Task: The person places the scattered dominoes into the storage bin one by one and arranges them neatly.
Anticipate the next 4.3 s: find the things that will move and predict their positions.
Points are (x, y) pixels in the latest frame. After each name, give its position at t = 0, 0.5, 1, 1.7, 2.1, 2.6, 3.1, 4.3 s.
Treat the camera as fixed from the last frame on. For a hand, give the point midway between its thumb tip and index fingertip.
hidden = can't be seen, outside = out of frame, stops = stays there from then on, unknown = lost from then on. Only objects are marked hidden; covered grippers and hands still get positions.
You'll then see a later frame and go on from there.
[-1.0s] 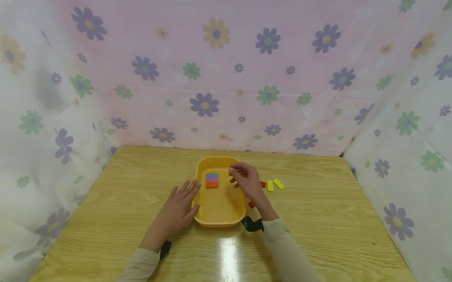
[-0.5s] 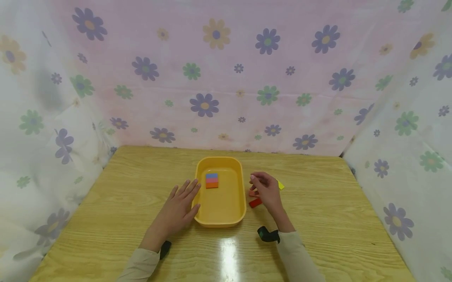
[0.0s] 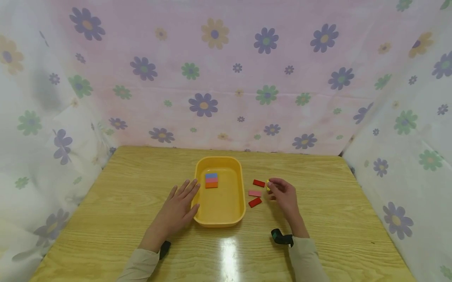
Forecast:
yellow domino: (278, 183) (278, 183) (278, 183) (278, 182) (277, 183) (277, 184) (277, 185) (268, 193)
right hand: (264, 182) (275, 184) (275, 183) (274, 185) (273, 186) (273, 186) (272, 187) (264, 193)

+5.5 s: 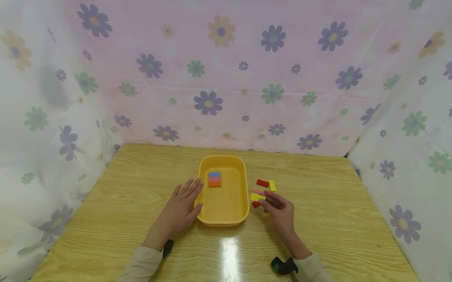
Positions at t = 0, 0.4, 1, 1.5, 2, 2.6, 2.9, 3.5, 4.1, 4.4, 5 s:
yellow domino: (258, 197) (249, 196) (235, 192) (221, 178) (208, 170) (210, 179) (213, 190) (216, 193) (215, 189) stops
right hand: (258, 195) (250, 194) (237, 188) (223, 175) (210, 166) (209, 174) (212, 184) (215, 188) stops

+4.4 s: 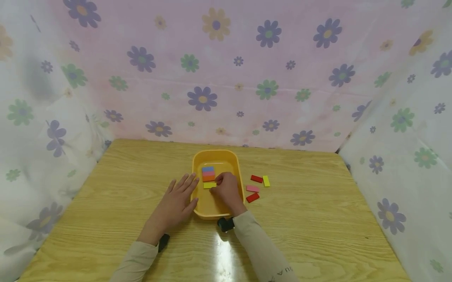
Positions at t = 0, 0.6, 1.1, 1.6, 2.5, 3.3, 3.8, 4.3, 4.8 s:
right hand: (209, 186) (208, 185) (209, 184) (210, 185) (247, 174) (249, 198) stops

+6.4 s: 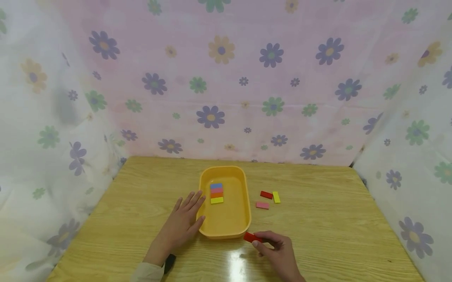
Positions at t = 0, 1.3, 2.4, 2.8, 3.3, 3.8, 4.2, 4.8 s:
red domino: (253, 238) (225, 184) (220, 207) stops
right hand: (249, 237) (223, 183) (217, 205) (216, 206) (216, 205) (216, 203) (217, 201) (222, 185)

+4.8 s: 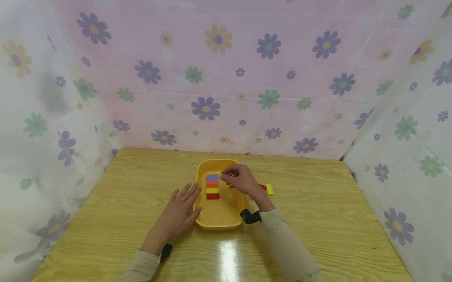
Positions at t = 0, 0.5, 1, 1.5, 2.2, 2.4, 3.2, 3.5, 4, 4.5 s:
pink domino: (257, 197) (257, 197) (257, 197) (257, 197) (256, 197) (256, 197) (255, 198) (256, 202) (257, 206) (256, 214)
right hand: (216, 177) (236, 182) (249, 195) (256, 199) (255, 198) (252, 198) (251, 201) (251, 203) (252, 208) (251, 213)

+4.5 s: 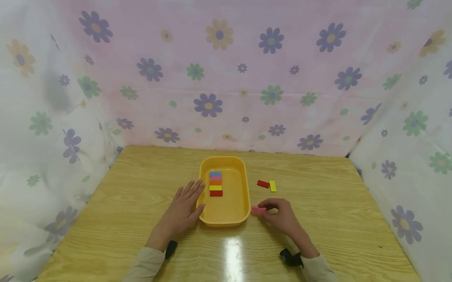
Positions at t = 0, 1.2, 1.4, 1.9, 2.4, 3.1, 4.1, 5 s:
pink domino: (258, 211) (238, 203) (227, 197) (215, 188) (216, 195) (218, 200) (215, 197) (214, 197)
right hand: (254, 210) (238, 200) (227, 194) (212, 185) (213, 190) (218, 195) (214, 195) (214, 189)

